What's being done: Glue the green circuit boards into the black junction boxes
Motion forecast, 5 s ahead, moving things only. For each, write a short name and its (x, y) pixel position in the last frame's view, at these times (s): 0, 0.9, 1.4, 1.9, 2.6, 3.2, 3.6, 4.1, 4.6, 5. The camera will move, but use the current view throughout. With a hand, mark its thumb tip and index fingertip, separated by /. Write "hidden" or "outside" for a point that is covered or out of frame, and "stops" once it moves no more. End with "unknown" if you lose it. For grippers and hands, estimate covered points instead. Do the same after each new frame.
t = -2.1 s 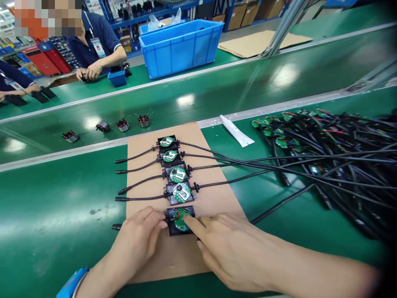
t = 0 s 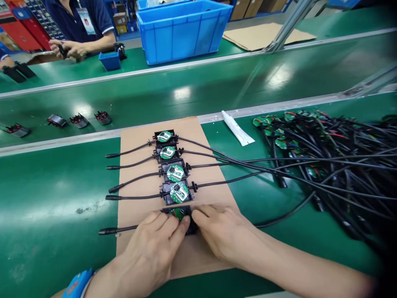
left hand: (169, 241)/(190, 219) (150, 200)/(159, 192) (154, 199)/(162, 198) (160, 193)/(165, 195) (155, 194)/(163, 195) (157, 192)/(164, 190) (154, 195)/(166, 191) (159, 196)/(164, 193) (158, 201)/(172, 188) (170, 200)/(179, 203)
right hand: (205, 223)/(201, 229) (205, 185)/(197, 183) (216, 205)/(215, 214) (205, 203)/(193, 199) (195, 207)/(182, 197) (194, 206)/(182, 197) (194, 206)/(183, 197) (193, 207)/(182, 198) (197, 208)/(185, 200) (201, 199)/(201, 205)

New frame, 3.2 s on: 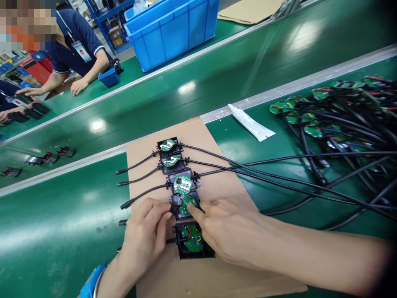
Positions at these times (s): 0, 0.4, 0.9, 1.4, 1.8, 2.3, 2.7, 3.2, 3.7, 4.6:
green circuit board with cables: (188, 205) (188, 205) (187, 206) (188, 204) (189, 204) (191, 202) (189, 201) (195, 219) (192, 216) (192, 216)
black junction box: (186, 206) (187, 206) (187, 207) (187, 206) (189, 206) (191, 205) (191, 204) (195, 220) (192, 217) (192, 217)
left hand: (164, 211)/(171, 208) (162, 214)/(173, 209) (167, 215)/(174, 210) (167, 220)/(181, 204) (180, 217)/(191, 220) (179, 222)/(198, 209) (176, 223)/(201, 208) (174, 220)/(195, 208) (154, 193)/(164, 191) (162, 188)/(169, 192)
right hand: (208, 223)/(193, 213) (207, 223)/(194, 213) (207, 224)/(193, 213) (211, 227)/(197, 217) (214, 216)/(214, 223) (215, 207)/(212, 215) (211, 203)/(210, 209) (213, 198)/(209, 205) (214, 179)/(208, 186) (197, 191)/(187, 185)

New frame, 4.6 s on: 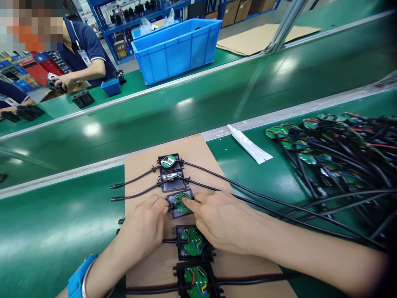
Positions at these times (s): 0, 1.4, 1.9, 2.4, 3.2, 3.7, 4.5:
green circuit board with cables: (182, 203) (182, 200) (183, 201) (184, 201) (182, 211) stops
black junction box: (181, 204) (182, 202) (183, 203) (184, 203) (182, 212) stops
left hand: (161, 208)/(168, 213) (178, 215)/(184, 213) (174, 215)/(185, 211) (172, 218)/(190, 204) (153, 189)/(154, 186) (155, 181)/(157, 184) (155, 183)/(160, 182)
right hand: (199, 215)/(188, 206) (207, 213)/(203, 215) (198, 195)/(203, 208) (201, 200)/(201, 200) (196, 183)/(193, 181) (188, 179)/(189, 183) (179, 189)/(178, 185)

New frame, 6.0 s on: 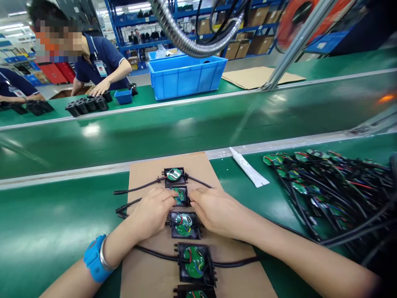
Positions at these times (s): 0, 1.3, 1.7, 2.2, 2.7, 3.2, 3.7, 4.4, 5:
left hand: (169, 206)/(177, 205) (167, 203)/(179, 201) (169, 206)/(180, 201) (165, 210)/(188, 200) (158, 178)/(159, 176) (163, 171)/(162, 175) (161, 177)/(165, 176) (157, 182)/(160, 184) (159, 189)/(169, 178)
right hand: (195, 202)/(194, 206) (193, 200)/(185, 191) (194, 193)/(188, 195) (192, 195)/(187, 197) (194, 176)/(189, 172) (188, 173)/(189, 176) (181, 180)/(181, 181) (182, 187)/(183, 189) (190, 190)/(182, 186)

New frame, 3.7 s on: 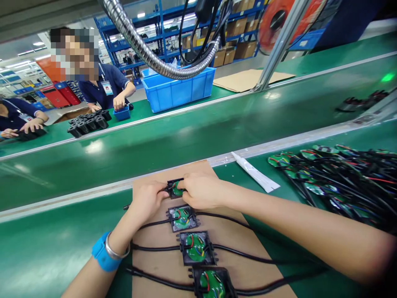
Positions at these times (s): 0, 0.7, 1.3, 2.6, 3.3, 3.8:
green circuit board with cables: (177, 190) (179, 194) (181, 196) (183, 194) (177, 194) (176, 223)
black junction box: (177, 190) (178, 195) (181, 196) (183, 194) (177, 195) (176, 220)
left hand: (165, 192)/(169, 190) (162, 198)/(164, 199) (164, 205)/(173, 192) (173, 200)/(186, 190) (158, 193)/(162, 193) (162, 216)/(164, 217)
right hand: (186, 193)/(186, 195) (187, 202)/(189, 203) (197, 204)/(187, 200) (195, 191)/(194, 195) (185, 191)/(183, 194) (181, 223)/(178, 211)

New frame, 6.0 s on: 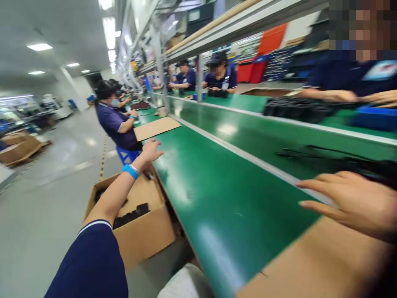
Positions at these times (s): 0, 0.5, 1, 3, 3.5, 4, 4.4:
black junction box: hidden hidden (146, 209) outside outside outside outside
black junction box: hidden hidden (146, 201) outside outside outside outside
black junction box: hidden hidden (124, 211) hidden (390, 291) outside outside
black junction box: hidden hidden (116, 196) hidden outside outside outside
left hand: (161, 154)/(160, 147) (119, 217)/(120, 210) (126, 207)/(127, 203) unknown
right hand: (256, 192)/(257, 184) (127, 212)/(129, 207) (140, 203)/(142, 199) outside outside unknown

